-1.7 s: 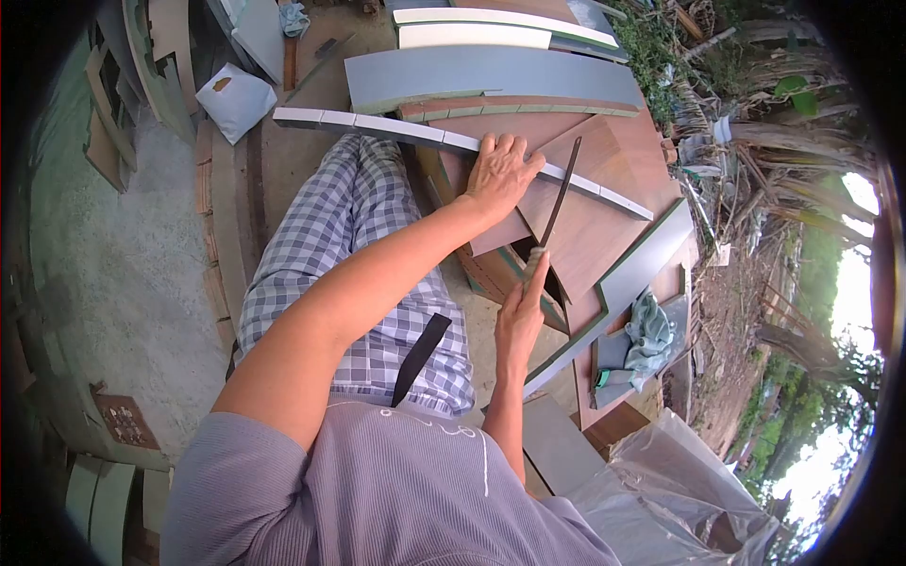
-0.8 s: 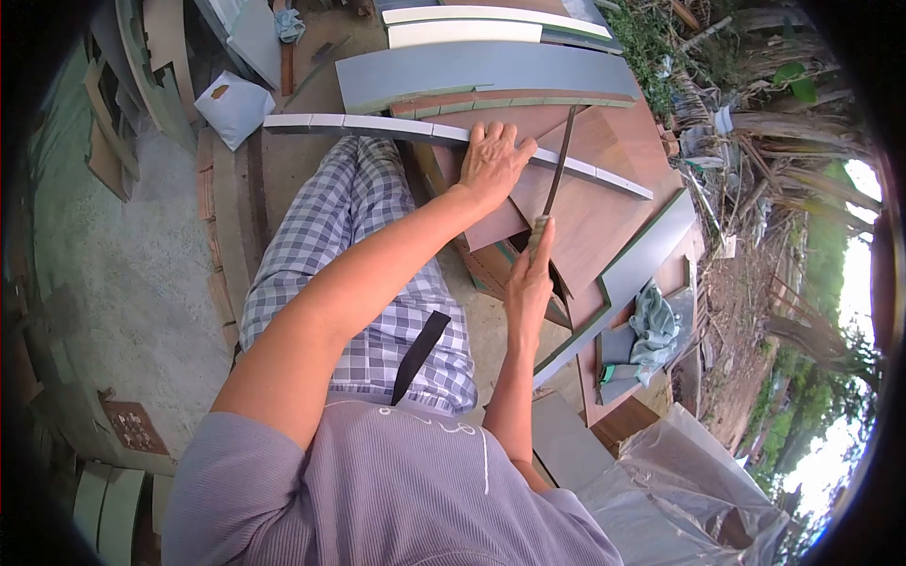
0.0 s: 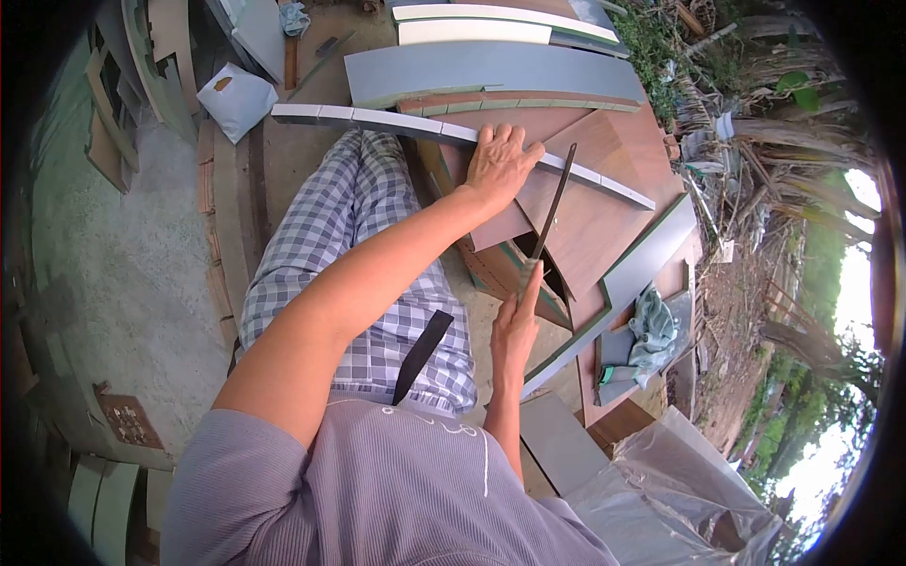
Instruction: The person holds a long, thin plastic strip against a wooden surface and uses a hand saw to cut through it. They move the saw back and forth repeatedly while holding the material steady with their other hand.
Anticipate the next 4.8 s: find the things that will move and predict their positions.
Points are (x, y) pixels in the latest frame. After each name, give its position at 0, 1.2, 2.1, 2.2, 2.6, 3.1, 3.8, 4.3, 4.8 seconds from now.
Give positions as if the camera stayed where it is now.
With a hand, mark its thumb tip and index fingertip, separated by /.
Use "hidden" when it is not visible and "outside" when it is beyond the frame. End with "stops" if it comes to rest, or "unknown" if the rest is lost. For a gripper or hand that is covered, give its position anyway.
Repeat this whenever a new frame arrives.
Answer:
thin hand saw with wrapped handle: (546, 229) (562, 189) (545, 240) (545, 242) (561, 192) (564, 188) (565, 186) (546, 237) (554, 217)
right hand: (514, 296)/(544, 264) (535, 251)/(565, 220) (513, 311)/(541, 280) (514, 312)/(542, 282) (535, 256)/(565, 223) (537, 251)/(566, 218) (537, 246)/(570, 215) (512, 310)/(541, 278) (520, 285)/(552, 254)

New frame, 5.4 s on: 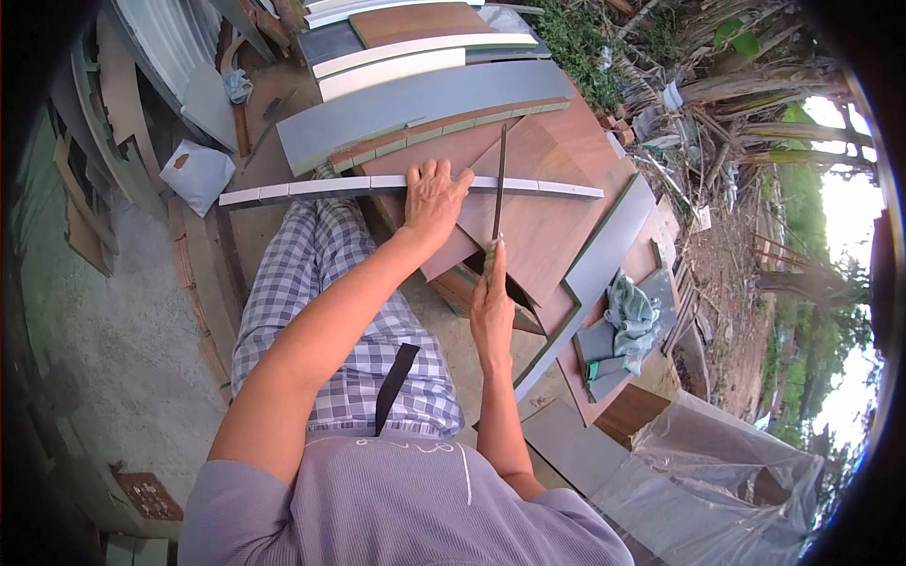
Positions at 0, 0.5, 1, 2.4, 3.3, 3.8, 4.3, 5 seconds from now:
long white plastic strip with notches: (403, 183) (404, 182) (404, 183) (407, 190) (430, 191) stops
thin hand saw with wrapped handle: (498, 211) (498, 199) (496, 231) (516, 252) (549, 239) (497, 239) (492, 195) (493, 219)
left hand: (462, 190)/(464, 179) (460, 189)/(463, 178) (461, 189)/(464, 179) (363, 206)/(354, 191) (384, 204)/(382, 191) (403, 208)/(400, 185) (444, 196)/(450, 182) (446, 196)/(448, 184)
right hand: (483, 278)/(509, 243) (482, 267)/(509, 232) (480, 303)/(504, 266) (498, 318)/(522, 284) (536, 313)/(567, 279) (493, 308)/(511, 270) (491, 257)/(508, 218) (486, 288)/(506, 249)

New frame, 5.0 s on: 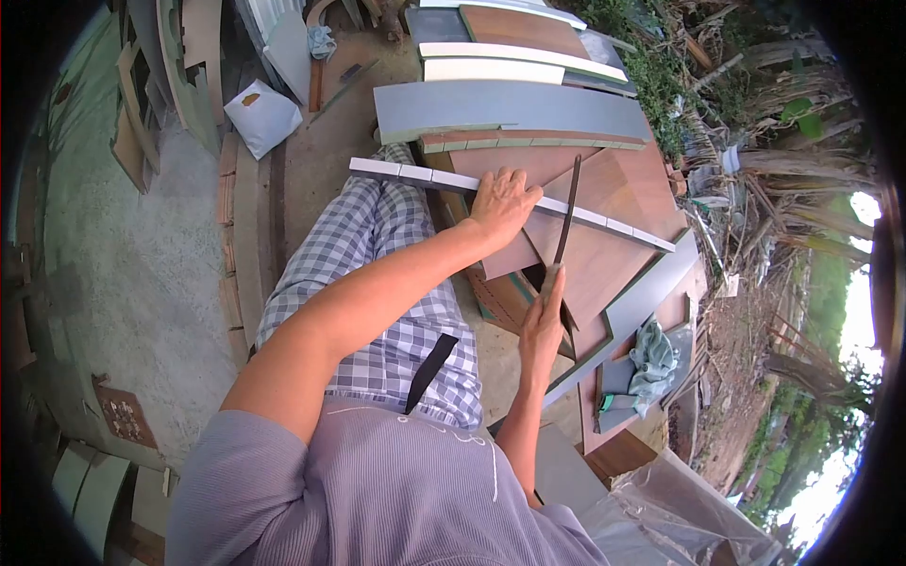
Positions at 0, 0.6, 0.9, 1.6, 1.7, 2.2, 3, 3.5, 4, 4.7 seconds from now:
long white plastic strip with notches: (512, 195) (513, 196) (513, 196) (512, 196) (512, 197) (516, 198) (551, 210) stops
thin hand saw with wrapped handle: (563, 238) (563, 242) (560, 263) (560, 254) (564, 232) (574, 293) (546, 260) (548, 219) (543, 264) (545, 249)
right hand: (540, 300)/(568, 269) (543, 302)/(570, 272) (533, 331)/(558, 300) (535, 318)/(562, 288) (541, 292)/(569, 261) (539, 361)/(564, 334) (529, 326)/(554, 297) (535, 286)/(554, 255) (522, 335)/(544, 306) (526, 320)/(548, 287)

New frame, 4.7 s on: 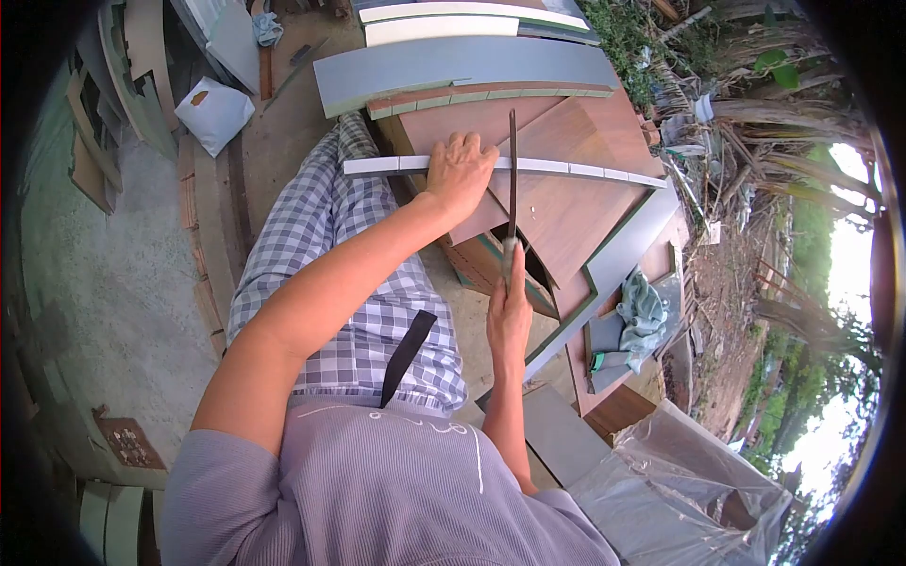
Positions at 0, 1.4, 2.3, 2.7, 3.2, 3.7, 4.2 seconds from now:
thin hand saw with wrapped handle: (512, 207) (512, 184) (511, 200) (511, 165) (512, 198) (509, 217) (508, 207)
right hand: (501, 285)/(521, 247) (498, 257)/(522, 220) (498, 275)/(519, 240) (501, 239)/(525, 202) (497, 274)/(520, 236) (493, 292)/(516, 256) (494, 283)/(517, 246)

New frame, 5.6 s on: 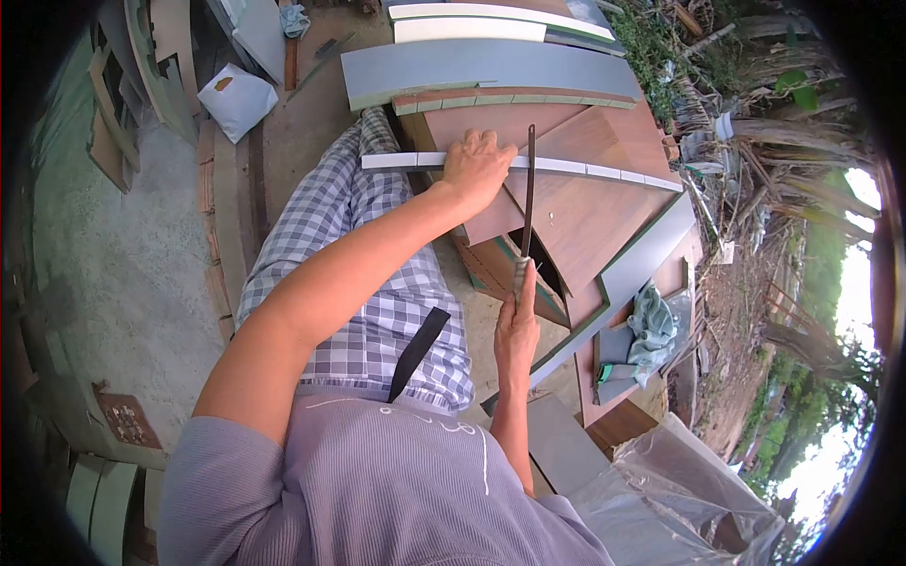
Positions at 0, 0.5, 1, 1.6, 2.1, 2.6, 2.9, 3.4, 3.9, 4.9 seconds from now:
thin hand saw with wrapped handle: (528, 222) (529, 194) (529, 165) (529, 162) (528, 206) (527, 234) (528, 158) (529, 221) (526, 236) (526, 156)
right hand: (511, 301)/(535, 263) (513, 268)/(537, 233) (516, 231)/(542, 195) (514, 235)/(537, 198) (513, 280)/(537, 244) (513, 311)/(534, 272) (517, 230)/(538, 192) (516, 302)/(534, 264) (515, 311)/(535, 274) (517, 228)/(538, 190)

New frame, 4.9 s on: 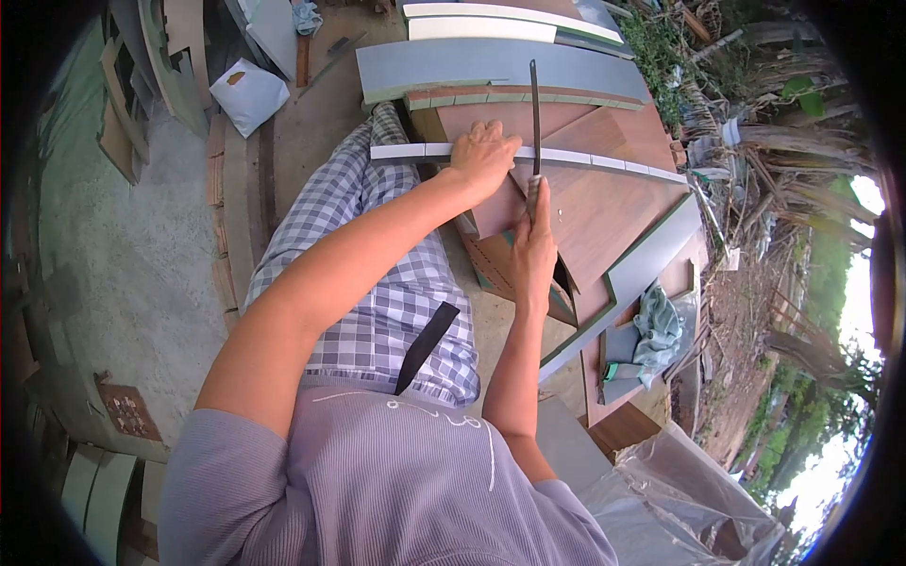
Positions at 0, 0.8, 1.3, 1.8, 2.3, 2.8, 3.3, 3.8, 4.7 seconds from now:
long white plastic strip with notches: (534, 153) (535, 152) (549, 172) (580, 161) stops
thin hand saw with wrapped handle: (537, 153) (534, 144) (560, 157) (545, 198) (535, 205) (530, 173) (536, 210) (535, 215) (532, 187)
left hand: (509, 163)/(507, 150) (493, 162)/(497, 135) (449, 188)/(444, 172) (502, 172)/(499, 158) stops
right hand: (527, 223)/(548, 186) (530, 209)/(550, 171) (559, 233)/(579, 194) (536, 276)/(558, 238) (529, 285)/(548, 246) (532, 251)/(544, 211) (533, 290)/(546, 253) (529, 294)/(544, 257) (523, 265)/(540, 225)

